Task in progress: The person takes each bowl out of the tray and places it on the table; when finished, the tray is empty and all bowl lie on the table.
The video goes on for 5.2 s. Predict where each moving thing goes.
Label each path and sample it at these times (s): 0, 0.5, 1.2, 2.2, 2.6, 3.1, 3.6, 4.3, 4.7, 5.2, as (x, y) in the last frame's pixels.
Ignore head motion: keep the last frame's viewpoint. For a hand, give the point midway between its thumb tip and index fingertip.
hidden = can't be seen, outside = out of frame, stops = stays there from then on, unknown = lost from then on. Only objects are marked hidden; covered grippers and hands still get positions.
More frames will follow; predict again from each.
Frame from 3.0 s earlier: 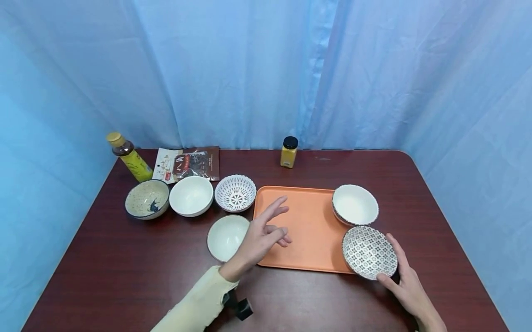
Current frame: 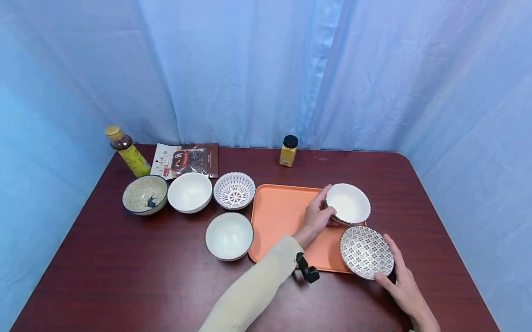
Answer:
white bowl with dark-flecked scalloped rim: (348, 204) (343, 204) (331, 212) (278, 219) (245, 220) (209, 222) (181, 232) (178, 239) stops
left hand: (337, 197) (329, 197) (316, 203) (263, 212) (231, 215) (196, 218) (169, 229) (165, 238) stops

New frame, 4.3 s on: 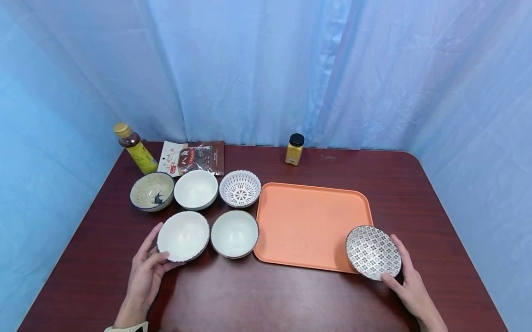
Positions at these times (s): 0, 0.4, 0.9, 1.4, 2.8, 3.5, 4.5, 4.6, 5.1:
left hand: (171, 235) (172, 235) (172, 232) (146, 232) (301, 210) (346, 224) (361, 239) (361, 239) (358, 236)

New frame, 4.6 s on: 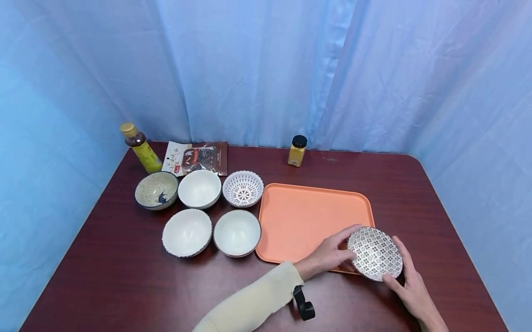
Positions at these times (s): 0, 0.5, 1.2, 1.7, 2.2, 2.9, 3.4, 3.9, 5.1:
black-and-white floral patterned bowl: (375, 254) (372, 251) (348, 230) (311, 216) (269, 204) (190, 192) (142, 198) (125, 219) (134, 232)
left hand: (363, 240) (359, 237) (334, 218) (296, 204) (255, 196) (174, 191) (128, 200) (113, 223) (124, 234)
right hand: (389, 251) (389, 251) (387, 252) (383, 254) (379, 253) (374, 257) (374, 257) unknown

